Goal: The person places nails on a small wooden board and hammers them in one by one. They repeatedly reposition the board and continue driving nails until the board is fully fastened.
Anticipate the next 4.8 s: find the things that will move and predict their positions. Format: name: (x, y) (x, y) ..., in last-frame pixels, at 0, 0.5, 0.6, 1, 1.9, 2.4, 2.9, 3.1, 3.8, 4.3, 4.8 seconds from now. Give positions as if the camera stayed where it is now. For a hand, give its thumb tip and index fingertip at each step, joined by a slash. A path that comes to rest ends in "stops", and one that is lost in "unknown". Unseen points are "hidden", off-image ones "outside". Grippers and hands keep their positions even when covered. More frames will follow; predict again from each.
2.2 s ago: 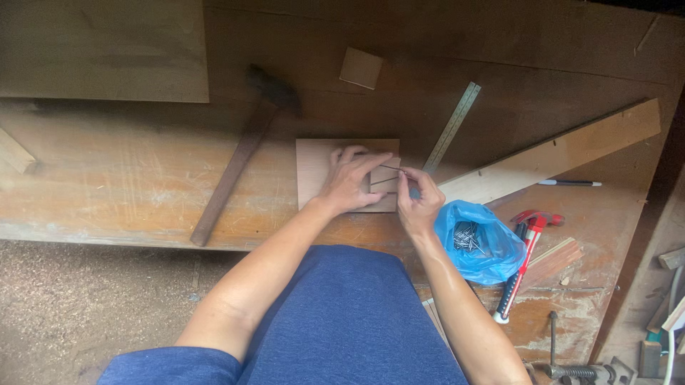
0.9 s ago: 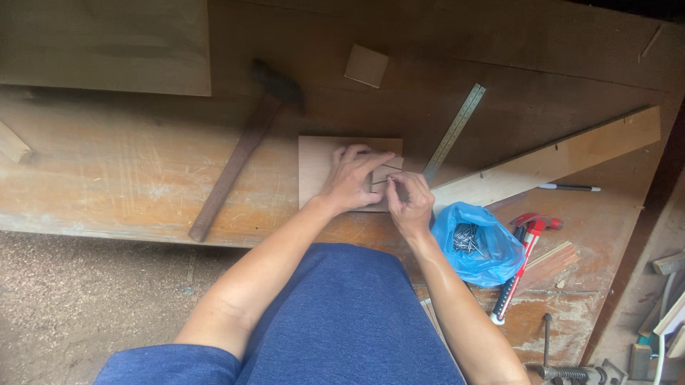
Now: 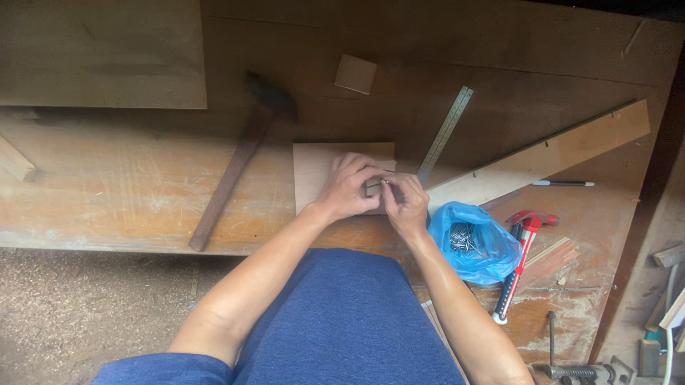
red claw hammer: (520, 255) (520, 255) (520, 255) (520, 255) (534, 243) (618, 275) (421, 219) (420, 214) (420, 215) (412, 209) (416, 208)
small steel nail: (384, 182) (385, 180) (386, 181) (386, 178) hidden hidden hidden (397, 169) (396, 167) hidden hidden
left hand: (377, 196)/(382, 175) (382, 184)/(385, 177) (382, 184)/(385, 176) (384, 180)/(384, 173) (390, 171)/(390, 167) (390, 170)/(390, 165) (390, 172)/(392, 165) (391, 171)/(392, 165) (392, 170)/(392, 167) (383, 194)/(375, 144) (383, 186)/(380, 143)
right hand: (385, 183)/(387, 179) (385, 183)/(387, 178) (385, 182)/(388, 178) (385, 180)/(386, 173) (519, 258)/(534, 253) (563, 268)/(553, 272) (414, 231)/(416, 237) (413, 230)/(416, 236) (410, 229)/(412, 234) (403, 224)/(406, 231) (406, 222)/(408, 229)

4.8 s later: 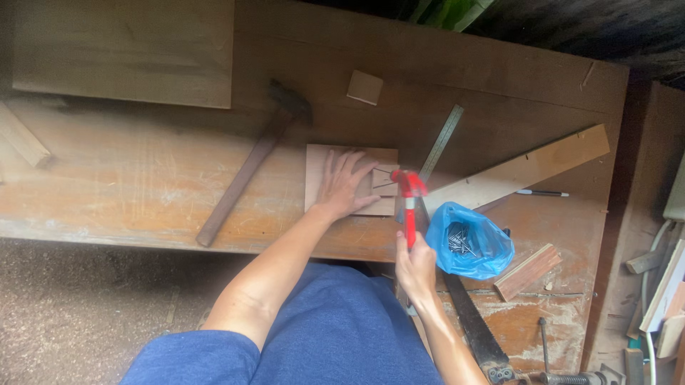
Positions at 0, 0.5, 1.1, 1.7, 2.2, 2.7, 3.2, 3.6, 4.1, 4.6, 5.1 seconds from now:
red claw hammer: (410, 214) (407, 213) (439, 224) (415, 218) (399, 213) (399, 210) (407, 215) (457, 221) (459, 211) (450, 207) (442, 213)
rectangular wooden board: (351, 180) (351, 180) (351, 180) (351, 180) (351, 180) (351, 180) (352, 180) (366, 184) (383, 184) (354, 192) (354, 190)
small wooden block with black lines: (384, 180) (384, 180) (384, 180) (384, 180) (384, 180) (384, 180) (384, 180) (396, 167) (402, 127) (405, 90) (403, 104)
small steel nail: hidden hidden (389, 179) (389, 179) hidden hidden hidden (400, 164) hidden hidden hidden
left hand: (377, 200)/(375, 162) (377, 199)/(375, 162) (377, 200)/(375, 162) (378, 200)/(376, 161) (377, 200)/(375, 163) (375, 199)/(374, 162) (367, 222)/(371, 163) (374, 213)/(379, 157) (393, 208)/(388, 150) (373, 223)/(370, 172) (404, 110)/(392, 94)
right hand: (400, 229)/(402, 237) (398, 231)/(400, 234) (421, 242)/(435, 223) (404, 232)/(408, 221) (392, 227)/(396, 224) (392, 223)/(394, 225) (396, 234)/(395, 237) (431, 236)/(428, 248) (433, 220)/(431, 233) (428, 215)/(426, 225) (421, 224)/(418, 231)

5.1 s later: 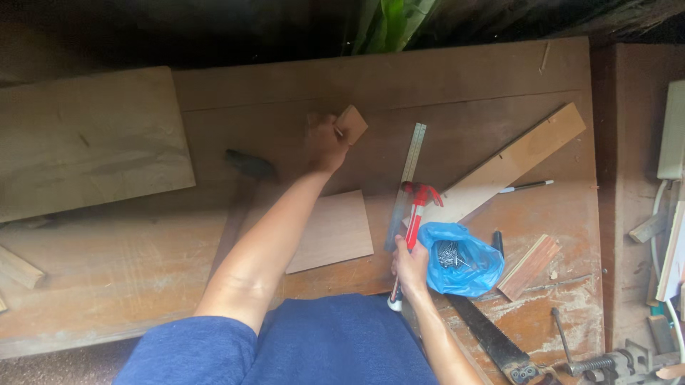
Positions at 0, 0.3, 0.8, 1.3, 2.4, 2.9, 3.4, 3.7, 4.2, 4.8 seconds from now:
red claw hammer: (415, 222) (410, 217) (403, 215) (406, 214) (405, 214) (388, 205) (390, 201) (389, 199) (389, 204) (386, 237)
small wooden block with black lines: (350, 125) (353, 201) (352, 204) stops
left hand: (353, 130)/(339, 118) (347, 217)/(346, 204) (347, 227)/(339, 192) (344, 231)/(340, 197) (357, 230)/(349, 197) (356, 230)/(349, 197) (354, 229)/(352, 202) stops
right hand: (398, 237)/(397, 244) (394, 232)/(393, 238) (388, 227)/(388, 234) (391, 226)/(392, 235) (387, 225)/(391, 238) (362, 218)/(378, 229) (362, 215)/(381, 227) (361, 215)/(379, 227) (362, 215)/(378, 227) (385, 253)/(389, 258)

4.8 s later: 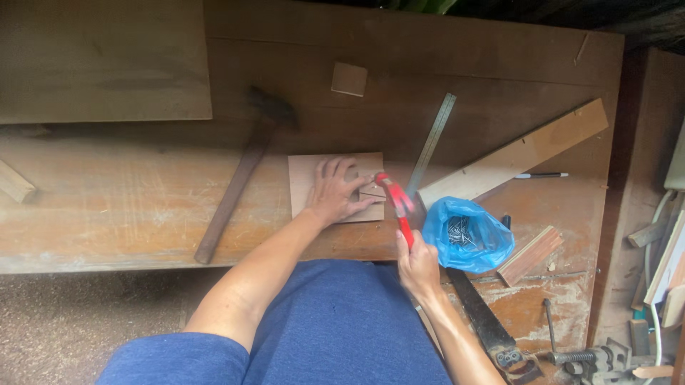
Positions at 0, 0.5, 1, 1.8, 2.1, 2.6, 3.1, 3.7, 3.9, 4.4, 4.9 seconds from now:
red claw hammer: (402, 218) (403, 222) (393, 214) (403, 214) (391, 217) (432, 229) (410, 216) (433, 208) (438, 207) (423, 206) (389, 200)
small wooden block with black lines: (371, 186) (371, 186) (371, 186) (371, 186) (371, 186) (371, 186) (371, 186) (359, 158) (349, 139) (364, 166) (365, 168)
small steel nail: (375, 187) (375, 187) (375, 187) (375, 187) (375, 187) (375, 187) (375, 187) (370, 177) (369, 174) (365, 166) hidden
left hand: (371, 203)/(368, 182) (371, 201)/(370, 177) (371, 201)/(371, 174) (371, 202)/(370, 171) (371, 203)/(368, 172) (370, 207)/(367, 167) (369, 208)/(367, 169) (365, 186)/(340, 126) (359, 166)/(339, 111) (364, 187)/(352, 138) (363, 185)/(354, 158)
right hand: (400, 234)/(402, 239) (399, 236)/(403, 237) (391, 228)/(395, 234) (397, 234)/(399, 237) (388, 230)/(392, 233) (424, 239)/(421, 239) (406, 232)/(405, 244) (425, 224)/(418, 241) (431, 220)/(424, 238) (417, 220)/(414, 235) (386, 213)/(392, 218)

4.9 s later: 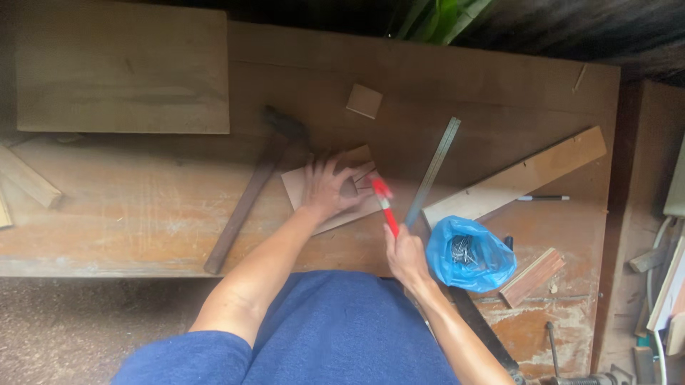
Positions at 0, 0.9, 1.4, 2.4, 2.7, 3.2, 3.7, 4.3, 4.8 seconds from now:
red claw hammer: (389, 213) (401, 201) (397, 213) (391, 210) (414, 209) (427, 207) (423, 204) (422, 210) (422, 204)
small wooden block with black lines: (365, 180) (365, 180) (365, 180) (365, 180) (365, 180) (355, 152) (364, 166) (373, 180) (375, 189)
left hand: (363, 198)/(355, 172) (363, 203)/(354, 173) (363, 206)/(354, 171) (361, 208)/(353, 172) (361, 208)/(351, 169) (345, 169)/(365, 159) (353, 170)/(356, 160) (372, 201)/(361, 165) (370, 201)/(366, 170)
right hand: (385, 225)/(391, 230) (397, 222)/(400, 215) (391, 229)/(395, 239) (388, 228)/(391, 240) (405, 223)/(405, 234) (420, 221)/(412, 239) (417, 218)/(411, 236) (414, 226)/(407, 237) (416, 220)/(413, 223)

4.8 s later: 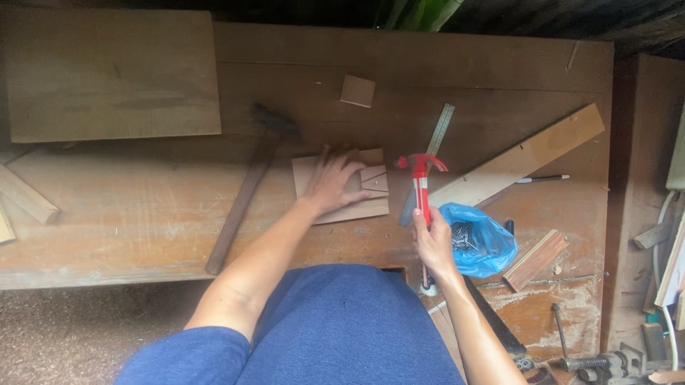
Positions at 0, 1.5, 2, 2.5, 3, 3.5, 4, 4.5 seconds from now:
red claw hammer: (422, 195) (412, 198) (409, 201) (424, 213) (390, 213) (408, 204) (419, 213) (445, 210)
left hand: (369, 194)/(363, 163) (366, 203)/(365, 164) (367, 197)/(367, 163) (367, 200)/(366, 164) (365, 200)/(365, 164) (366, 202)/(366, 166) (362, 210)/(365, 168) (362, 218)/(355, 156)
right hand: (416, 211)/(414, 214) (411, 210)/(416, 220) (409, 217)/(413, 223) (412, 234)/(416, 217) (389, 227)/(396, 228) (403, 225)/(408, 214) (411, 231)/(411, 234) (434, 223)/(426, 232)

